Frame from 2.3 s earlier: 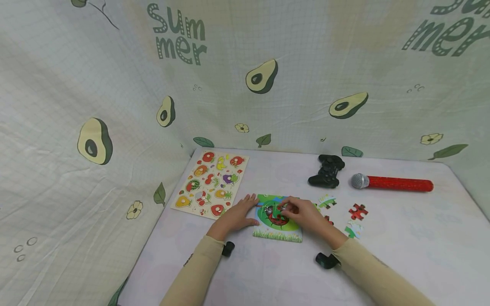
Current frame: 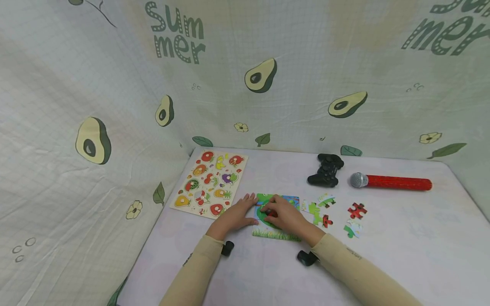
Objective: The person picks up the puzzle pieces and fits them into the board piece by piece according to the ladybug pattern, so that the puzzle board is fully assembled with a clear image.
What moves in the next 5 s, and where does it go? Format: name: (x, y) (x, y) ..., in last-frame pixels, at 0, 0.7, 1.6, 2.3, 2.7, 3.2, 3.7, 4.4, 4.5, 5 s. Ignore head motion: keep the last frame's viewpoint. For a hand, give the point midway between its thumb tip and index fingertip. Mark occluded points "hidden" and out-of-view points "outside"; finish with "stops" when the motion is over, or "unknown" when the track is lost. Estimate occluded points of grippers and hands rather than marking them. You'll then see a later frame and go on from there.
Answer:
red black-spotted puzzle piece: (357, 211) (357, 211) (357, 211) (357, 211) (357, 211) (358, 210) (359, 210) (358, 210) (357, 210) (346, 208)
right hand: (264, 218) (265, 219) (288, 213) (326, 209) (347, 210) (360, 211) (362, 212) (359, 210) (358, 210) (348, 209)

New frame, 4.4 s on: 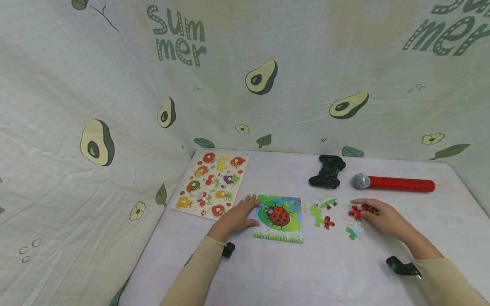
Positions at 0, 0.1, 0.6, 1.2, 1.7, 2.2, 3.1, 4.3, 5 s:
red black-spotted puzzle piece: (359, 212) (358, 212) (347, 209) (333, 209) (321, 211) (308, 212) (287, 213) (280, 215) (278, 216)
right hand: (361, 211) (360, 211) (350, 210) (335, 210) (321, 209) (308, 210) (286, 213) (279, 218) (280, 220)

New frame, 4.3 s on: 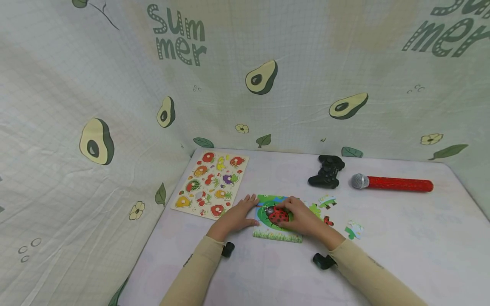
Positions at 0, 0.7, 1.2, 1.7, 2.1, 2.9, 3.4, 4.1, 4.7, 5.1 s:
right hand: (279, 218) (279, 220) (279, 221) (280, 221) (284, 217) (318, 212) (326, 218) (327, 220) (328, 214) (329, 212)

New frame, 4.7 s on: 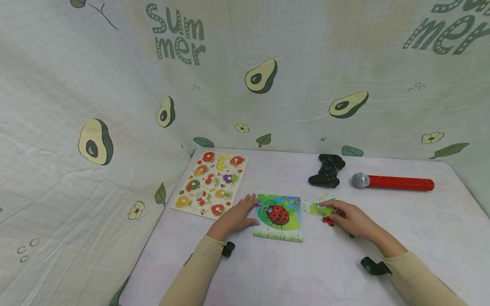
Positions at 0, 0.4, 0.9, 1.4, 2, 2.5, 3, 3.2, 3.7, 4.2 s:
light green puzzle piece with red tab: (327, 215) (326, 212) (322, 212) (314, 212) (301, 213) (293, 216) stops
right hand: (328, 213) (329, 211) (327, 210) (321, 211) (307, 213) (297, 217) (295, 217) (294, 217) (292, 222) (293, 222)

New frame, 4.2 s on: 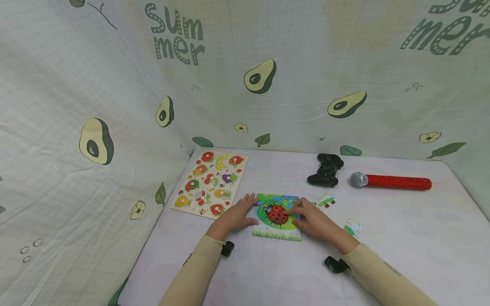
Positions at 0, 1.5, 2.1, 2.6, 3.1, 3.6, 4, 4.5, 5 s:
pale blue and green corner puzzle piece: (352, 228) (352, 228) (352, 228) (351, 229) (346, 220) (337, 218) (330, 217) (312, 217) (289, 217)
right hand: (292, 221) (325, 214) (347, 220) (354, 229) (352, 220) (340, 217) (332, 215) (313, 215) (288, 216)

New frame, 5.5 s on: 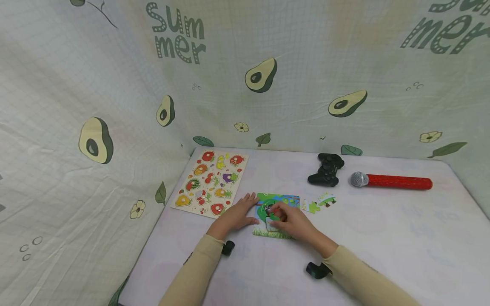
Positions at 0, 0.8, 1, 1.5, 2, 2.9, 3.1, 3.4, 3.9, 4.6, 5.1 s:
pale blue and green corner puzzle piece: (272, 223) (264, 225) stops
right hand: (271, 221) (265, 223) (264, 223) (264, 225) (264, 227) (269, 223) (273, 222) (288, 216) (320, 207) (328, 202) (332, 203)

